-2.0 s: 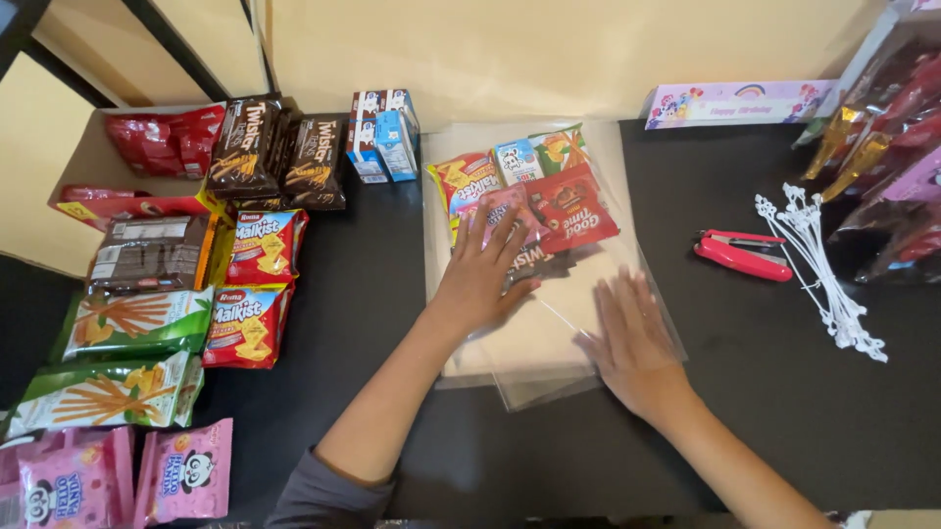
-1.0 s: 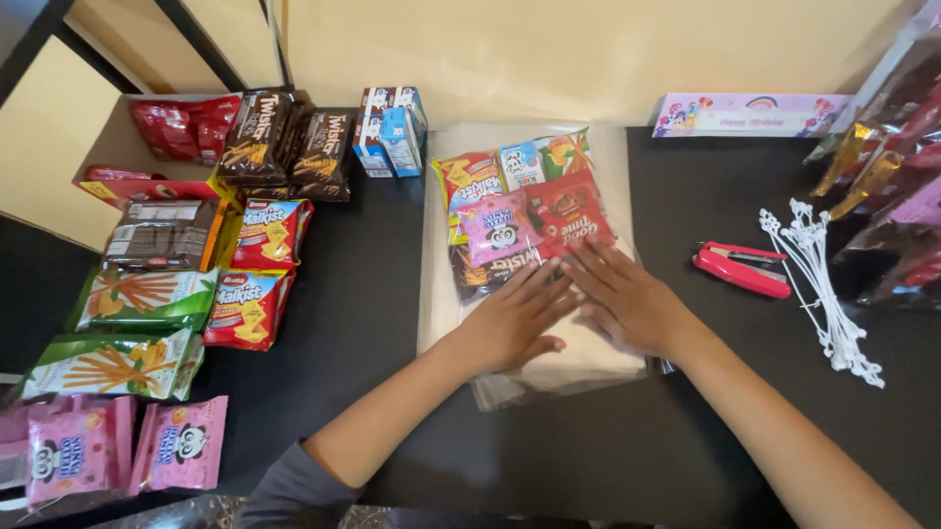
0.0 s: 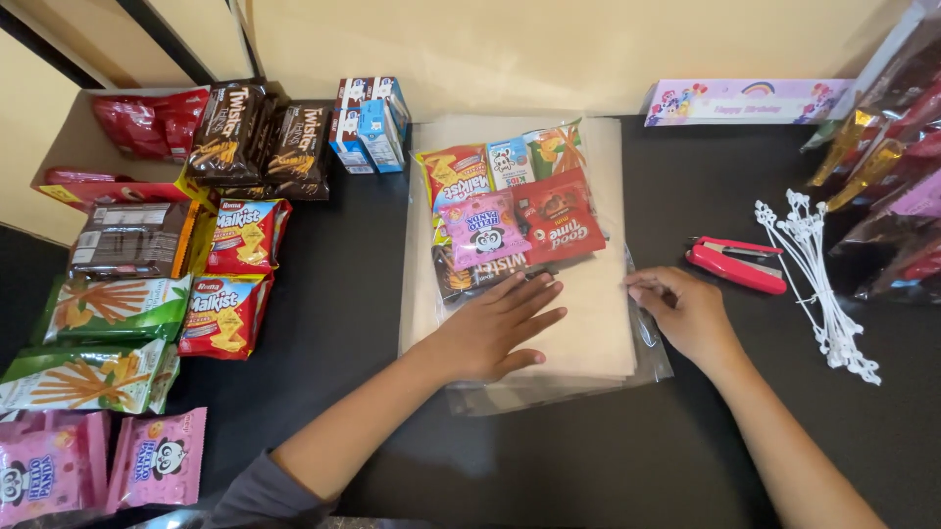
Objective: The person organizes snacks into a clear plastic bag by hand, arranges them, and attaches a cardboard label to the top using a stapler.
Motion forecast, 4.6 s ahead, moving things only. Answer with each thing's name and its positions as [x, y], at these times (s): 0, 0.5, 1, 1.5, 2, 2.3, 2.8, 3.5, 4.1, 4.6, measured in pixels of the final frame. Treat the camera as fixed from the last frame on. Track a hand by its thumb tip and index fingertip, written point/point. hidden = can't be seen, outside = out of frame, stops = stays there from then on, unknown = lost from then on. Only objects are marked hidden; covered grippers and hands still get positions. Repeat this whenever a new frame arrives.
right hand: [632, 291]/[628, 280] [637, 291]/[630, 278] [638, 293]/[629, 280] [640, 292]/[624, 282] [638, 291]/[622, 281] [638, 292]/[622, 281] [638, 292]/[621, 278] [649, 297]/[623, 283] [648, 301]/[625, 283] [636, 306]/[620, 295]

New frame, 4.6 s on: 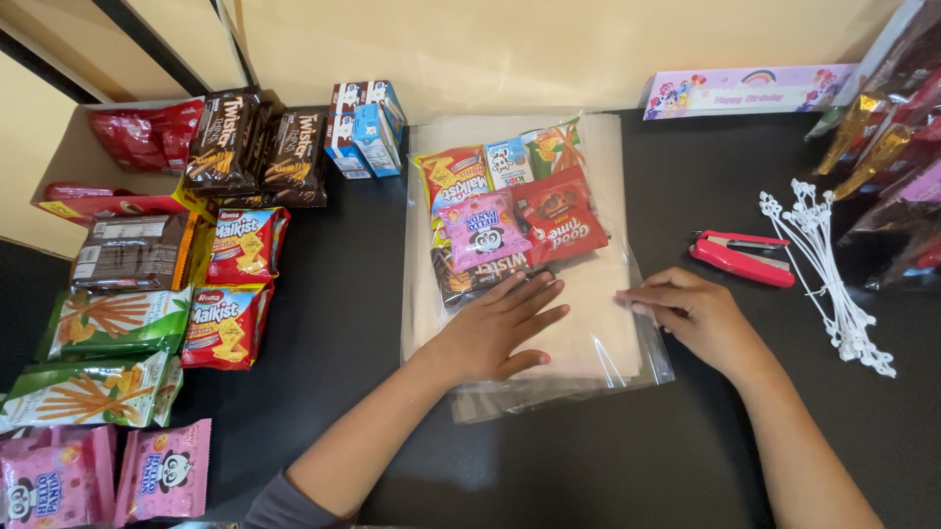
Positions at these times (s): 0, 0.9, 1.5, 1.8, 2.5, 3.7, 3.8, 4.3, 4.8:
left hand: [551, 363]/[569, 309] [551, 362]/[568, 309] [549, 359]/[569, 311] [550, 362]/[568, 313] [462, 377]/[476, 352] [441, 406]/[474, 368] [459, 394]/[471, 372] [455, 364]/[451, 377] [453, 358]/[443, 377]
right hand: [642, 305]/[625, 294] [640, 319]/[624, 311] [642, 340]/[624, 323] [643, 339]/[626, 322] [646, 357]/[625, 324] [656, 340]/[654, 344] [658, 335]/[656, 343] [653, 320]/[658, 338] [645, 317]/[661, 341]

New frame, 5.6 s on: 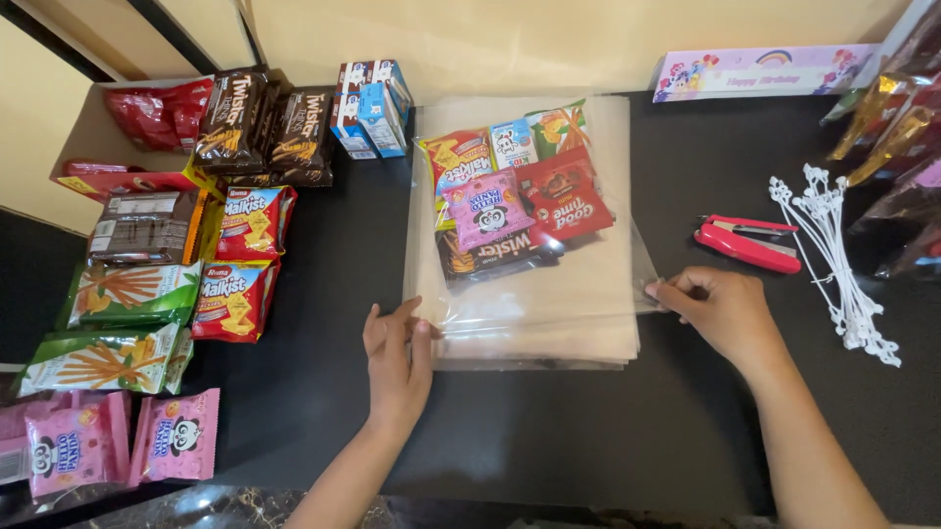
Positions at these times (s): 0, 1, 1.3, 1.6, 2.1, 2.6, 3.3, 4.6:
left hand: [421, 325]/[425, 307] [447, 332]/[436, 332] [446, 330]/[438, 334] [447, 337]/[455, 330] [449, 339]/[451, 331] [483, 350]/[490, 322] [531, 367]/[513, 318] [554, 377]/[552, 326]
right hand: [654, 287]/[671, 314] [647, 298]/[644, 295] [646, 301]/[639, 296] [648, 302]/[640, 297] [648, 301]/[639, 294] [646, 302]/[641, 301] [580, 367]/[593, 303] [560, 380]/[575, 307]

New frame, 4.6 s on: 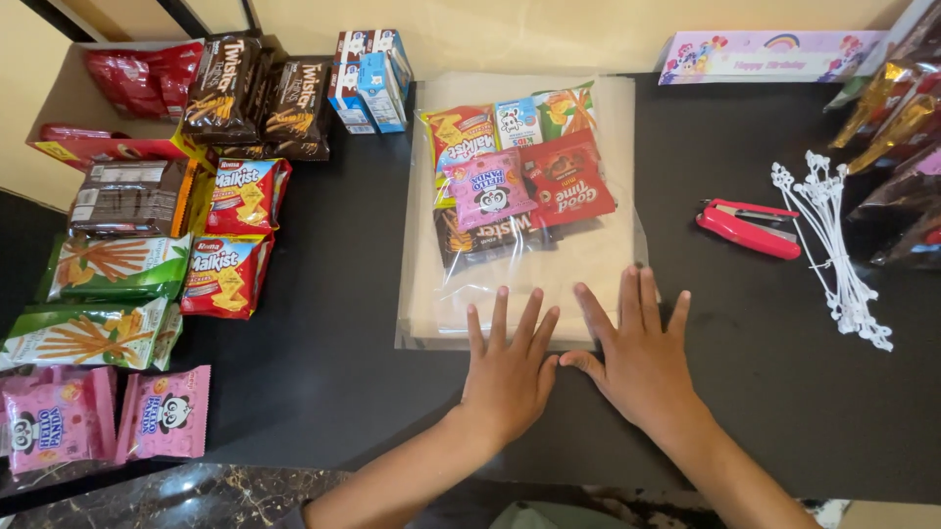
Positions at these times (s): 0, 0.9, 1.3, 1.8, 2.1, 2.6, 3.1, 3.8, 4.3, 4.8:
clear plastic bag filled with snacks: [529, 210] [526, 211] [530, 208] [530, 208] [529, 203] [527, 197] [527, 195] stops
left hand: [557, 358]/[556, 307] [537, 341]/[509, 294] [464, 344]/[465, 301] [463, 322]/[465, 299] [439, 300]/[451, 289] [443, 285]/[437, 270] [438, 283]/[427, 263] [436, 278]/[437, 273] [431, 282]/[429, 256] [441, 276]/[434, 242]
right hand: [563, 361]/[580, 288] [606, 345]/[606, 286] [634, 314]/[623, 285] [649, 291]/[627, 278] [643, 274]/[632, 253] [644, 260]/[644, 244] [642, 249]/[648, 243] [641, 254]/[634, 234] stops

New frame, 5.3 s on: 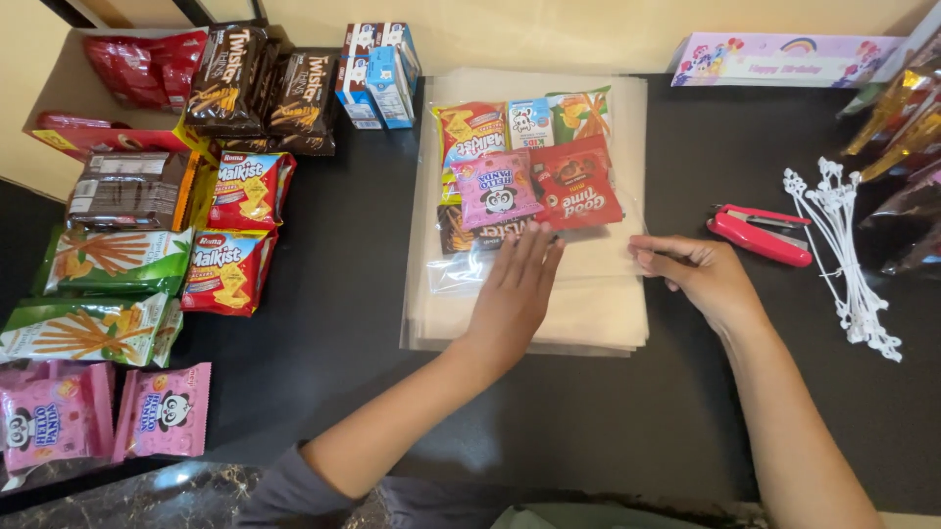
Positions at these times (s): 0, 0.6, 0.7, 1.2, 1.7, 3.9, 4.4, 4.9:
clear plastic bag filled with snacks: [531, 194] [530, 193] [531, 193] [532, 192] [535, 195] [559, 193] [596, 270] [557, 249]
left hand: [539, 271]/[561, 241] [540, 270]/[560, 240] [541, 271]/[559, 241] [540, 271]/[561, 240] [526, 276]/[572, 235] [478, 301]/[485, 275] [472, 226]/[477, 218] [489, 182]/[489, 166]
right hand: [645, 260]/[638, 235] [636, 259]/[638, 234] [613, 274]/[638, 218] [588, 268]/[576, 250] [589, 289]/[585, 250] unknown

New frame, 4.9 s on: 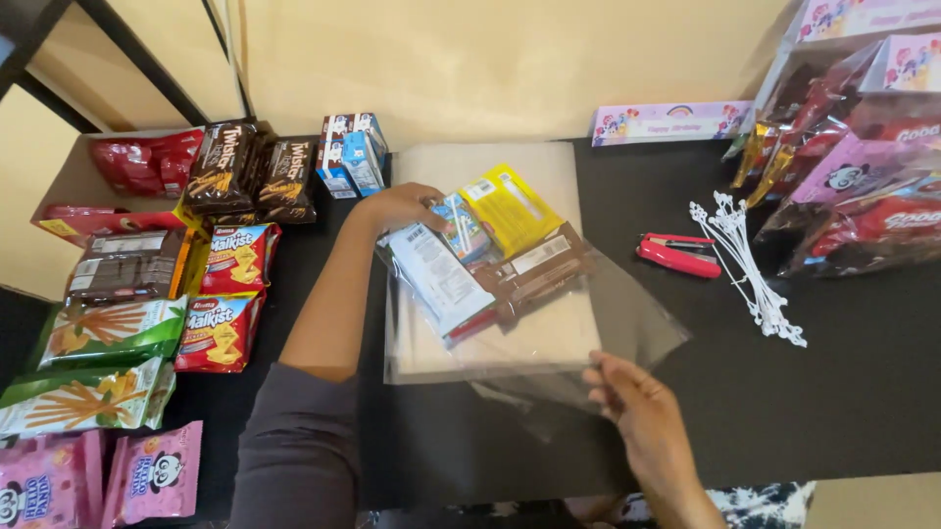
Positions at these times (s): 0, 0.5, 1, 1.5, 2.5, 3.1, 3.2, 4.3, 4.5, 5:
clear plastic bag filled with snacks: [515, 282] [518, 297] [515, 301] [511, 303] [508, 310] [504, 315] [504, 315] [505, 307] stops
left hand: [451, 232]/[451, 219] [449, 274]/[437, 236] [451, 351]/[405, 331] [444, 361]/[407, 313] [412, 403]/[432, 390] [433, 448]/[440, 430] [433, 448]/[442, 432] [429, 419]/[424, 433] [428, 421]/[411, 417] [426, 424]/[403, 428]
right hand: [610, 369]/[598, 357] [641, 376]/[637, 352] [584, 304]/[601, 229] [573, 307]/[588, 260] [627, 387]/[606, 381] [639, 403]/[620, 390] [638, 403]/[621, 390] [620, 382]/[616, 388] [619, 381]/[620, 387] [620, 386]/[638, 384]

